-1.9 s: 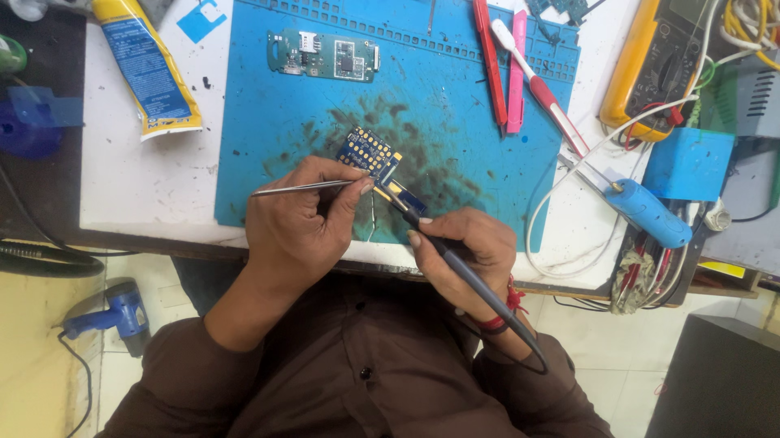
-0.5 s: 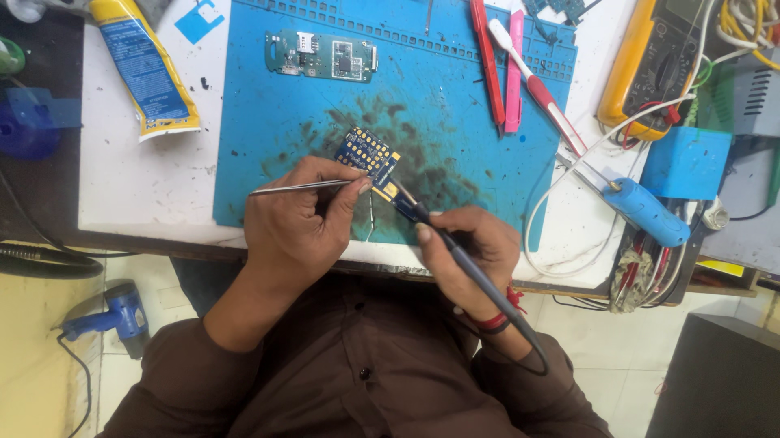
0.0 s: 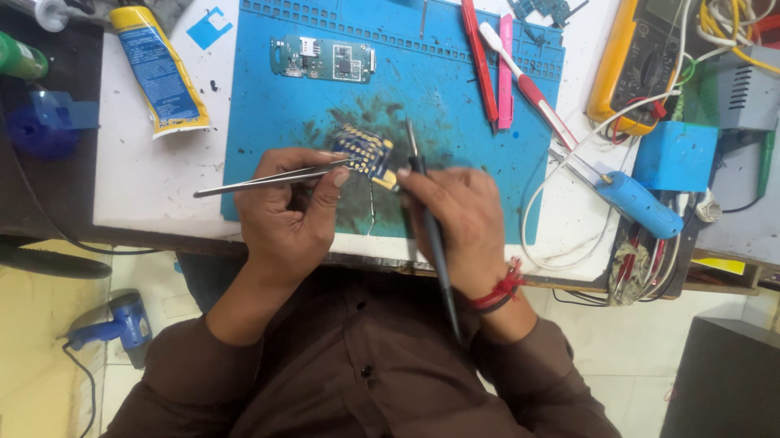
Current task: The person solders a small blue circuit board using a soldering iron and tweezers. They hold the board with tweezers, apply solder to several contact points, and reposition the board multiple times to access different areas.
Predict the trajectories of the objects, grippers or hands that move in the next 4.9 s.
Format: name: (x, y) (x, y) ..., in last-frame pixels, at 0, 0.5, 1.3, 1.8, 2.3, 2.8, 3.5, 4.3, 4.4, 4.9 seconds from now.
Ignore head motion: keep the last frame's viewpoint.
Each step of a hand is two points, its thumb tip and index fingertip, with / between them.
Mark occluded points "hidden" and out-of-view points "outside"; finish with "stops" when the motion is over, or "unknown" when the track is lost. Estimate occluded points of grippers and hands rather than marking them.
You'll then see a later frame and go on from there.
small blue circuit board: (375, 165) (379, 180) (389, 183) stops
dark gray soldering iron: (433, 231) (433, 215) (450, 283) (449, 280) stops
metal tweezers: (275, 179) (286, 183) (308, 188) (320, 192) (319, 192) stops
left hand: (342, 169)/(326, 158) (347, 172)/(328, 162) (367, 183)/(354, 179) (372, 185)/(359, 183) (372, 186)/(359, 184) (372, 185)/(358, 183) (369, 183)/(356, 181) stops
right hand: (410, 199)/(402, 172) (430, 186)/(400, 153) (412, 245)/(429, 237) (411, 241)/(425, 233) (409, 243)/(422, 234) (409, 240)/(423, 232) (407, 238)/(422, 230) stops

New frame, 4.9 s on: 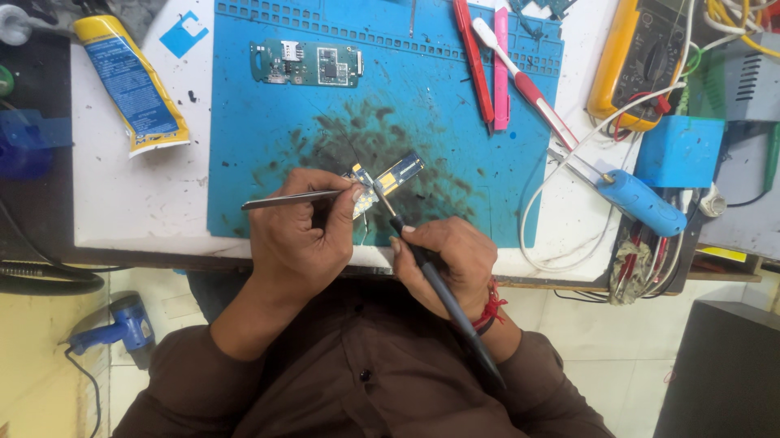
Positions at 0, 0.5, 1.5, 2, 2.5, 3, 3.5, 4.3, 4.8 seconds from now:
dark gray soldering iron: (439, 286) (437, 286) (500, 93) (478, 194) (462, 268) (443, 275) (441, 276) stops
right hand: (397, 241)/(411, 232) (395, 242)/(410, 231) (438, 83)/(502, 48) unknown

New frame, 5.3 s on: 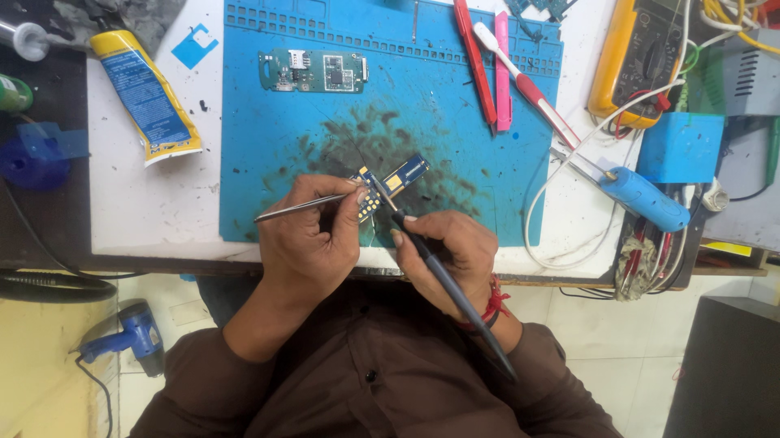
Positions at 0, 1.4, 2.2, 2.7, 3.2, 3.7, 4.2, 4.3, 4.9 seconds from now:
dark gray soldering iron: (442, 275) (441, 273) (473, 273) (469, 272) (470, 275) (467, 275) (464, 274) (470, 268) (471, 271)
metal tweezers: (308, 204) (309, 203) (344, 198) (350, 205) stops
left hand: (359, 190)/(348, 186) (360, 190)/(348, 187) (391, 188)/(381, 183) stops
right hand: (400, 233)/(413, 222) (395, 232)/(411, 219) (436, 231)/(447, 221) (431, 231)/(445, 220) (432, 233)/(443, 222) (431, 232)/(443, 219) (429, 232)/(443, 221) (431, 230)/(445, 219) (434, 227)/(447, 218)

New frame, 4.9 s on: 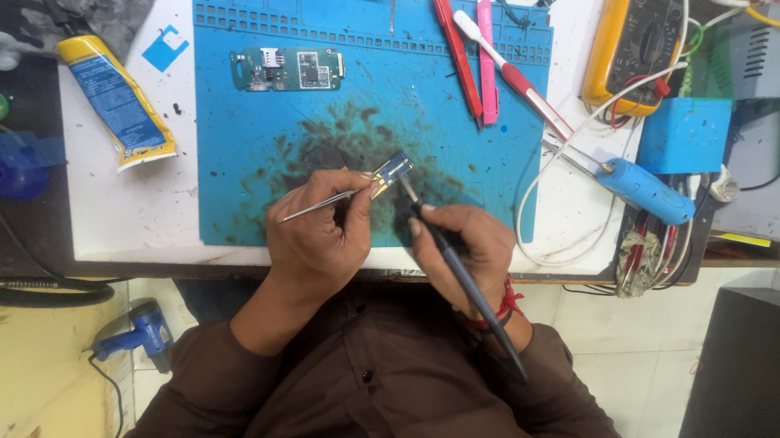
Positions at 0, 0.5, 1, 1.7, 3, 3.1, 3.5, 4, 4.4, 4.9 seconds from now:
small blue circuit board: (377, 181) (377, 182) (378, 181) (345, 147) (340, 159) stops
dark gray soldering iron: (456, 266) (454, 270) (470, 260) (390, 224) (452, 277) stops
metal tweezers: (324, 202) (325, 202) (326, 204) (224, 216) (298, 201) stops
left hand: (370, 186)/(358, 181) (371, 186)/(358, 181) (371, 188)/(357, 181) (297, 197)/(269, 188) (356, 193)/(345, 189) stops
right hand: (418, 221)/(430, 211) (417, 224)/(430, 212) (429, 207)/(434, 186) (366, 180)/(378, 146) (411, 240)/(422, 236) stops

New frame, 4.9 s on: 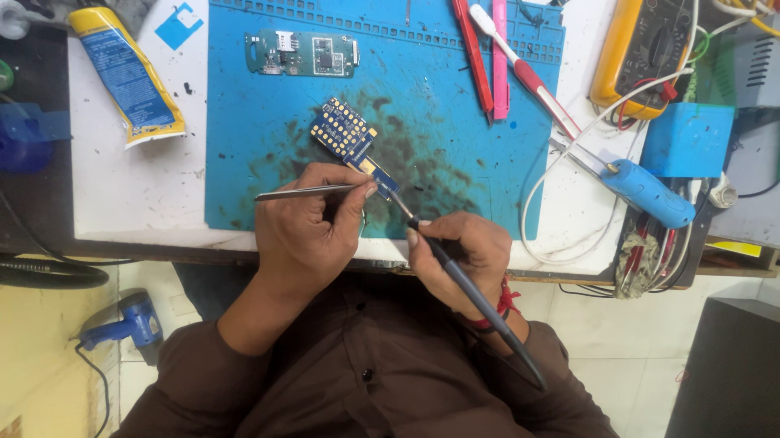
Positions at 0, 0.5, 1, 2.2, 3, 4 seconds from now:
metal tweezers: (312, 191) (312, 191) (312, 192) (304, 183) (306, 186) (301, 169)

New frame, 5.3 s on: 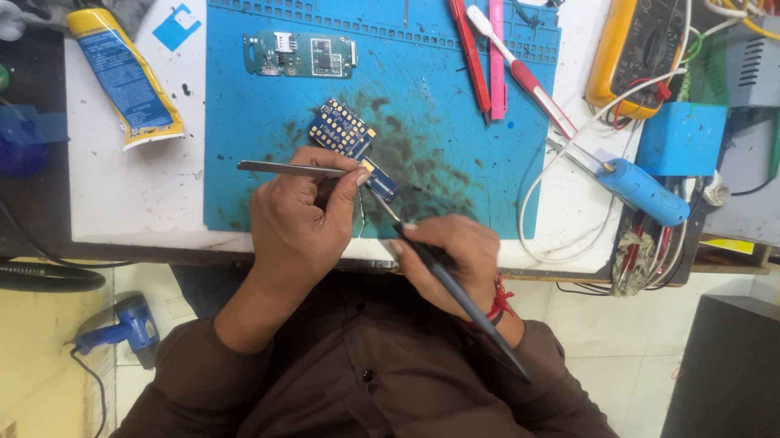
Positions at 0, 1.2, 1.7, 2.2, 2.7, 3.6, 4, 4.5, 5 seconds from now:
metal tweezers: (299, 169) (287, 191) (299, 194) (293, 190) (296, 191) (299, 192) (305, 192) (311, 196) (319, 197)
left hand: (361, 170)/(348, 168) (348, 180)/(336, 175) (355, 184)/(344, 179) (349, 180)/(339, 176) (352, 181)/(342, 178) (355, 182)/(347, 180) (362, 184)/(352, 180) (368, 188)/(355, 184) (375, 194)/(362, 191)

